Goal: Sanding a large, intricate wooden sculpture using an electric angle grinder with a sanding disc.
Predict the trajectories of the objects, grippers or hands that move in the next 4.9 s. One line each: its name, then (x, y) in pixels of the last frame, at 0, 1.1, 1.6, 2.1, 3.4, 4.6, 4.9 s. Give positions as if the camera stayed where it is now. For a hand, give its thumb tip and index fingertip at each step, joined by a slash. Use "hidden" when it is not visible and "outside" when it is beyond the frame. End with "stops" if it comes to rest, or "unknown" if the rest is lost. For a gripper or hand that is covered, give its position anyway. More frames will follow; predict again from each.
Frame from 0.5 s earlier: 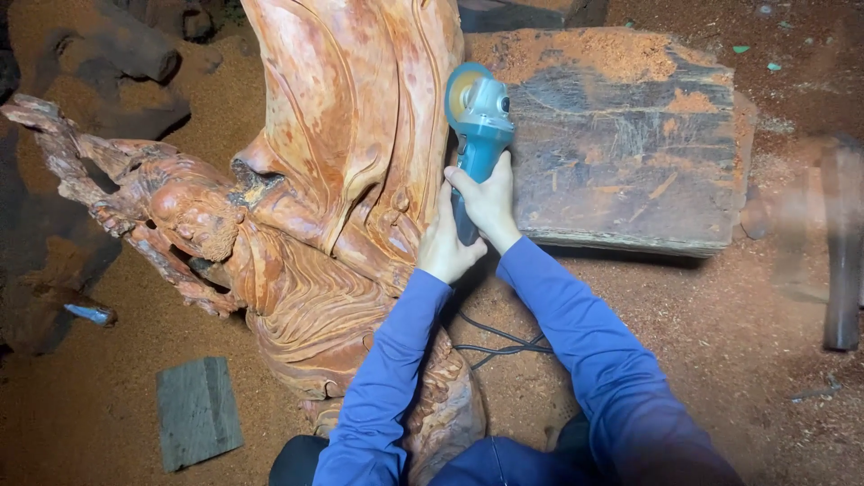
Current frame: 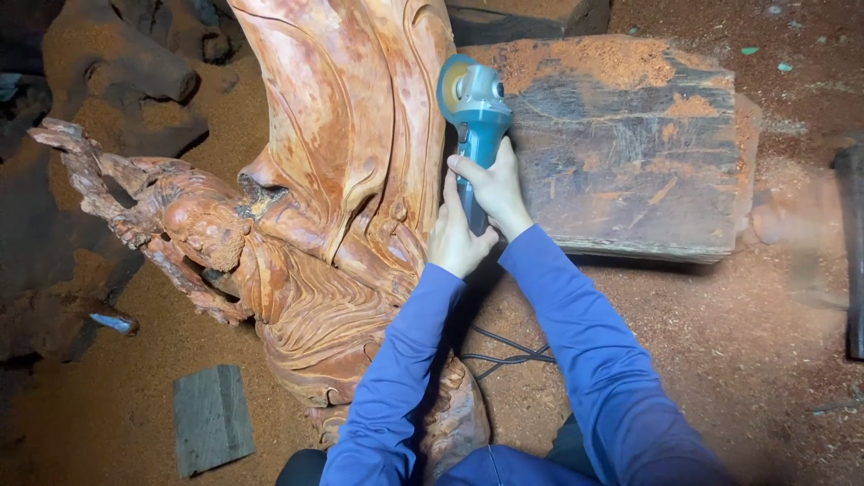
teal angle grinder with sanding disc: (481, 131) (484, 99) (492, 80) (491, 80) (494, 123) (483, 177) (487, 192)
left hand: (493, 228)/(451, 170) (523, 196)/(459, 138) (529, 180)/(468, 119) (528, 179)/(465, 122) (517, 221)/(468, 156) (503, 274)/(462, 207) (504, 284)/(464, 220)
right hand: (446, 157)/(473, 145) (467, 127)/(526, 53) (475, 110)/(526, 32) (478, 106)/(526, 40) (477, 146)/(535, 80) (467, 203)/(529, 142) (467, 209)/(527, 152)

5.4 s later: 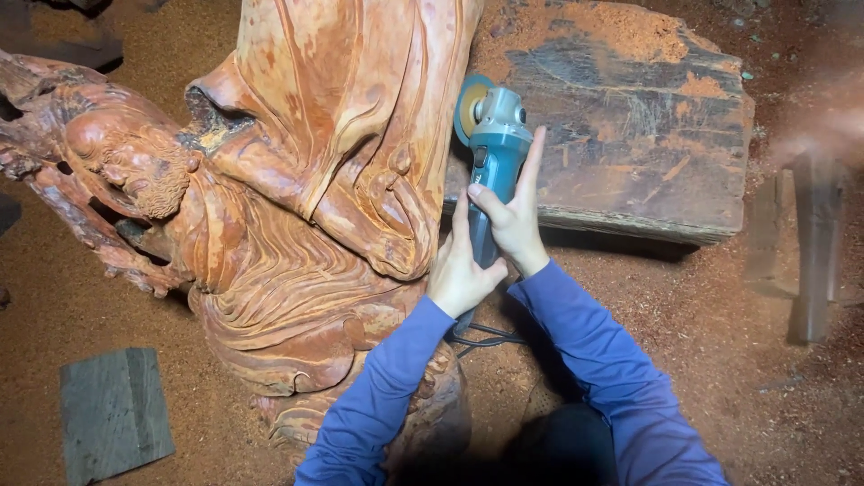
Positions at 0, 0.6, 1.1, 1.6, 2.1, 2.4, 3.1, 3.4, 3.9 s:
teal angle grinder with sanding disc: (497, 157) (508, 175) (499, 179) (499, 160) (496, 147) (495, 140) (555, 157) (593, 190) (626, 204)
left hand: (504, 263)/(465, 189) (508, 283)/(468, 213) (510, 266)/(469, 198) (509, 250)/(468, 183) (503, 234)/(462, 169) (501, 233)/(460, 168) (536, 255)/(511, 184) (539, 279)/(523, 210) (568, 303)/(546, 272)
right hand: (475, 184)/(549, 125) (495, 182)/(558, 131) (490, 177)/(545, 135) (490, 159)/(545, 117) (489, 144)/(529, 106) (492, 143)/(530, 104) (541, 187)/(575, 150) (570, 206)/(567, 208) (593, 236)/(588, 217)

